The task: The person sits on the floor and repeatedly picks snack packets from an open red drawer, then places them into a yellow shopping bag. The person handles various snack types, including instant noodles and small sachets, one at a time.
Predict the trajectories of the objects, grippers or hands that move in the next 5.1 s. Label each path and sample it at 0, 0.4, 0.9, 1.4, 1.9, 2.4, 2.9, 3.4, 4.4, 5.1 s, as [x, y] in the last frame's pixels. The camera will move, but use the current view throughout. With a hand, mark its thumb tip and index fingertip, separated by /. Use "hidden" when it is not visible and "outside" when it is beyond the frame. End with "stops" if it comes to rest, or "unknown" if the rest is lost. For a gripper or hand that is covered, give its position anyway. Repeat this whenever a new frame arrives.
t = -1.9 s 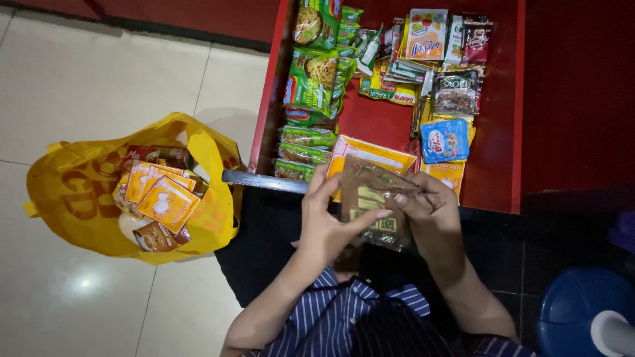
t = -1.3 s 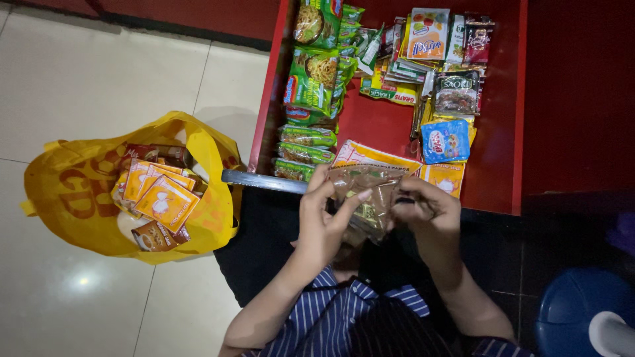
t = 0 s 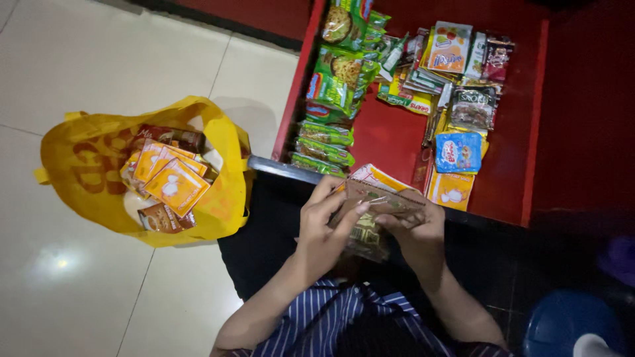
brown plastic packet: [375, 218] [342, 219] [275, 250] [179, 163] [171, 148] stops
orange tea sachet: [379, 179] [347, 178] [264, 209] [125, 219] [205, 192] [166, 183] stops
left hand: [365, 207]/[365, 191] [310, 217]/[306, 202] [229, 246]/[209, 246] [76, 281]/[24, 264] [125, 265]/[136, 244] [143, 255]/[143, 236] [252, 233]/[252, 199] [377, 190]/[379, 160] [422, 186]/[427, 165] [422, 185]/[423, 168]
right hand: [379, 218]/[384, 206] [351, 220]/[348, 206] [254, 246]/[247, 240] [195, 193]/[201, 179] [194, 201]/[194, 186] [188, 232]/[182, 226] [271, 210]/[269, 187] [372, 196]/[376, 180] [449, 190]/[468, 172] [441, 187]/[427, 176]

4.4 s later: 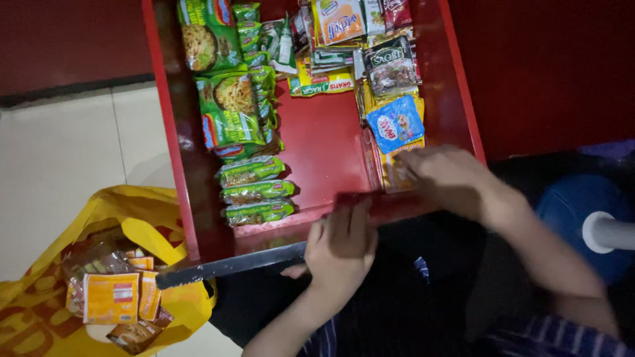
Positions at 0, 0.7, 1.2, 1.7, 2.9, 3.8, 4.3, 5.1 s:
orange tea sachet: [401, 165] [407, 178] [418, 171] [399, 156] [422, 163] [390, 192] [298, 261] [128, 254]
orange tea sachet: hidden hidden hidden [413, 176] [291, 236] [293, 273] outside outside
left hand: [367, 222]/[363, 200] [367, 220]/[360, 202] [369, 219]/[362, 207] [382, 223]/[364, 190] [291, 254]/[264, 233] [270, 263]/[279, 268] outside outside
right hand: [398, 206]/[410, 174] [392, 178]/[374, 169] [413, 166]/[412, 168] [430, 169]/[428, 164] [430, 206]/[418, 184] [420, 186]/[397, 169] [284, 288]/[269, 258] [182, 330]/[172, 316]

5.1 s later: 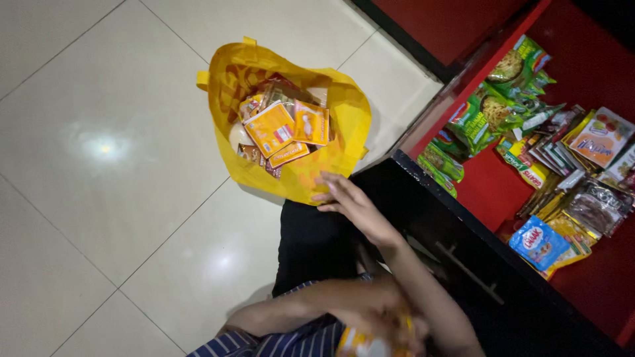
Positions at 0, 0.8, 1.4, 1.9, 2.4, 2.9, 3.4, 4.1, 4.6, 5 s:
orange tea sachet: [375, 339] [506, 215] [444, 254] [471, 254] [478, 227] [633, 279] [616, 263] [456, 252] [457, 245] [374, 208]
left hand: [404, 340]/[417, 338] [401, 185]/[412, 178] [453, 200]/[466, 207] [474, 227]/[482, 226] [461, 235]/[460, 213] [447, 212]/[460, 217] [460, 217]/[470, 227] [461, 237]/[450, 233] [433, 220]/[431, 224] [339, 183]/[338, 188]
right hand: [335, 186]/[323, 175] [498, 241]/[484, 221] [511, 259]/[499, 254] [487, 261]/[475, 250] [431, 265]/[423, 272] [517, 272]/[512, 273] [524, 278]/[511, 282] [443, 274]/[434, 260] [438, 256]/[440, 240] [375, 225]/[380, 203]

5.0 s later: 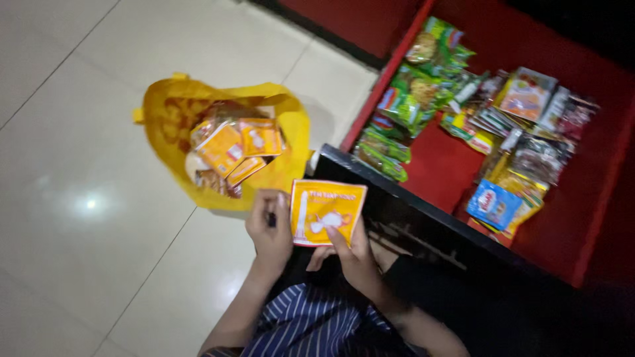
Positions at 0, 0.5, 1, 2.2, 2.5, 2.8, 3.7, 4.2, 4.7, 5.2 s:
orange tea sachet: [261, 137] [261, 137] [261, 137] [266, 150] [275, 141] [270, 146] [277, 139] stops
orange tea sachet: [326, 213] [234, 148] stops
yellow shopping bag: [226, 144] [226, 144] [241, 148] [243, 143] [247, 142] [250, 148] [242, 141] [229, 135] stops
left hand: [282, 196]/[283, 201] [202, 178]/[180, 169] [196, 192]/[176, 168] [189, 199]/[169, 170] [279, 214]/[269, 192] [284, 224]/[285, 205] [282, 207]/[278, 197] [295, 213]/[286, 190] [378, 201]/[375, 169] [438, 192]/[433, 189]
right hand: [329, 229]/[333, 207] [249, 178]/[252, 150] [285, 155]/[292, 127] [256, 131]/[246, 115] [274, 165]/[269, 161] [271, 159]/[266, 127] [257, 165]/[254, 144] [301, 203]/[285, 182] [378, 205]/[380, 181] [470, 220]/[468, 199]

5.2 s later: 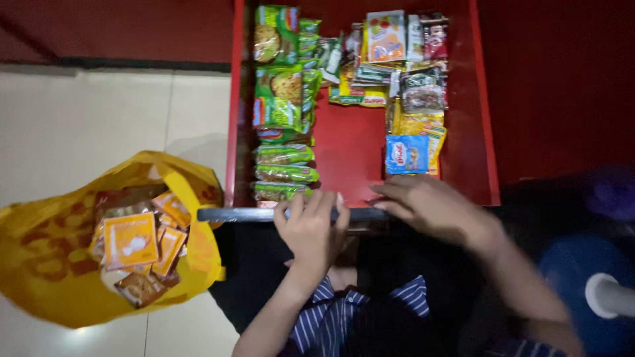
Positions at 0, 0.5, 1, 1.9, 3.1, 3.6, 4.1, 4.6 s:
blue sachet: [407, 155] [415, 161] [398, 150] [368, 158] [362, 162] stops
left hand: [339, 198]/[333, 198] [335, 200]/[330, 202] [339, 200]/[332, 201] [358, 157]/[351, 154] [356, 157]/[354, 147] [348, 169]/[354, 156] [361, 170]/[358, 158] [376, 170]/[363, 158]
right hand: [380, 208]/[371, 187] [402, 169]/[387, 163] [405, 152]/[409, 143] [369, 165]/[373, 152] [366, 176]/[389, 161] [372, 168]/[377, 153] [369, 172]/[367, 155] [368, 178]/[384, 164]

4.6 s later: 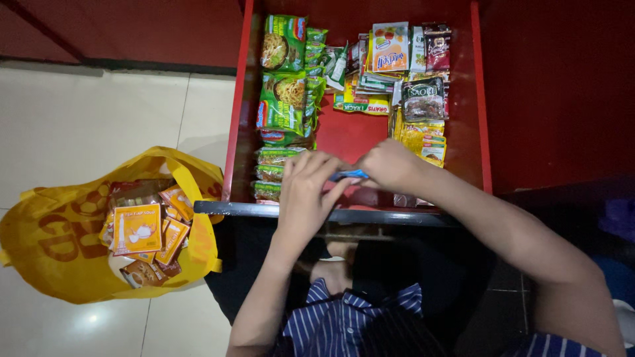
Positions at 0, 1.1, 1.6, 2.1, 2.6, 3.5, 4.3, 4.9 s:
blue sachet: [349, 176] [348, 170] [360, 255] [327, 295] [274, 308] [177, 304] [131, 277] [134, 252]
left hand: [353, 181]/[340, 169] [340, 175]/[340, 162] [344, 261]/[337, 243] [310, 285]/[307, 280] [252, 294]/[253, 291] [139, 300]/[143, 294] [67, 314]/[43, 299] [121, 289]/[90, 280]
right hand: [354, 188]/[372, 175] [355, 182]/[373, 173] [367, 260]/[374, 242] [342, 289]/[333, 273] [271, 320]/[267, 316] [193, 311]/[200, 318] [139, 287]/[136, 279] [174, 283]/[160, 253]

